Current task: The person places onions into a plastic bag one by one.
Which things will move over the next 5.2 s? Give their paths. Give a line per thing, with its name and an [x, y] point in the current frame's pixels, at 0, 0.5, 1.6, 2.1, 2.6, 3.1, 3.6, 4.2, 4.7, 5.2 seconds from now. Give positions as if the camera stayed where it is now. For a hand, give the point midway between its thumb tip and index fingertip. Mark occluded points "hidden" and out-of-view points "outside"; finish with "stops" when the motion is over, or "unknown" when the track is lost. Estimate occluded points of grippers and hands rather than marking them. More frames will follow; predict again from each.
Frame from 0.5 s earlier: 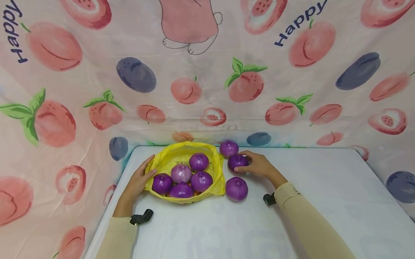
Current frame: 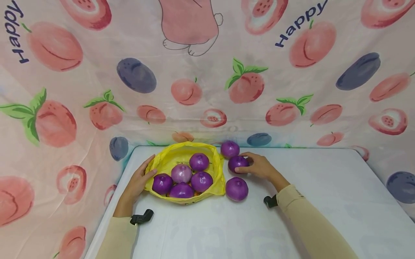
dark purple onion: [239, 165] [234, 161] [199, 159] [184, 160] [172, 161] [167, 163] [165, 163] [166, 166] stops
right hand: [237, 162] [234, 158] [199, 155] [182, 157] [171, 159] [167, 160] [167, 160] [168, 164] [168, 164] [169, 157]

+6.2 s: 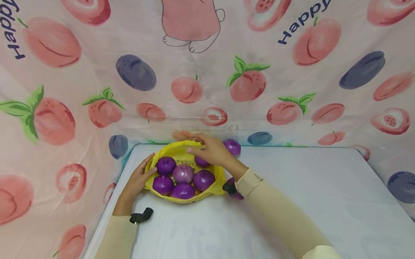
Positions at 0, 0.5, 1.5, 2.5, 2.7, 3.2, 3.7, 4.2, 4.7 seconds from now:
purple onion: [233, 148] [232, 148] [231, 149] [229, 149] [229, 148] [233, 152] [235, 151] [230, 150] [224, 149]
right hand: [190, 142] [210, 140] [231, 144] [230, 147] [230, 147] [234, 150] [236, 150] [231, 148] [225, 147]

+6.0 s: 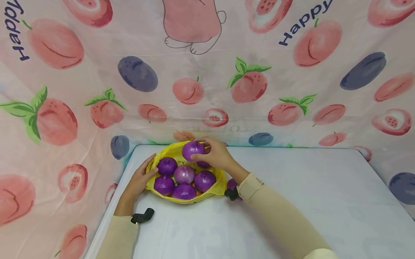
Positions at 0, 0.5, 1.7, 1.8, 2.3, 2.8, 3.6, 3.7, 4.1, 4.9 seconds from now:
purple onion: [193, 151] [187, 156] [183, 157] [183, 157] [181, 156] [182, 155] stops
right hand: [194, 149] [187, 153] [183, 154] [183, 154] [182, 152] [183, 152] [184, 152] [184, 151] [185, 148] [203, 149]

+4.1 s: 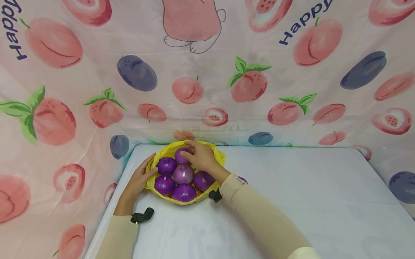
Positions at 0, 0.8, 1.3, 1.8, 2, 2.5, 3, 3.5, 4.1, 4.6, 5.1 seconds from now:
large purple onion: [243, 181] [243, 181] [243, 181] [243, 181] [243, 181] [237, 189] [238, 189] [237, 182] [226, 177] [218, 173] [209, 167]
right hand: [184, 148] [203, 149] [224, 163] [235, 178] [236, 182] [237, 187] [237, 187] [236, 180] [226, 175] [218, 170] [208, 166]

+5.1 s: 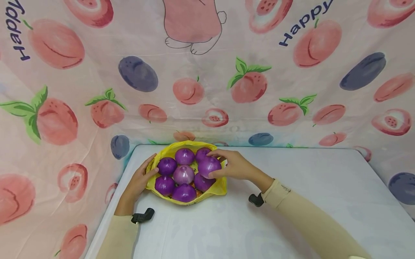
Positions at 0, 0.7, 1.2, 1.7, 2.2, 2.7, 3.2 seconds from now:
large purple onion: [209, 167] [197, 163] [195, 162] [196, 162] [195, 163] stops
right hand: [208, 166] [195, 161] [193, 160] [194, 160] [194, 161] stops

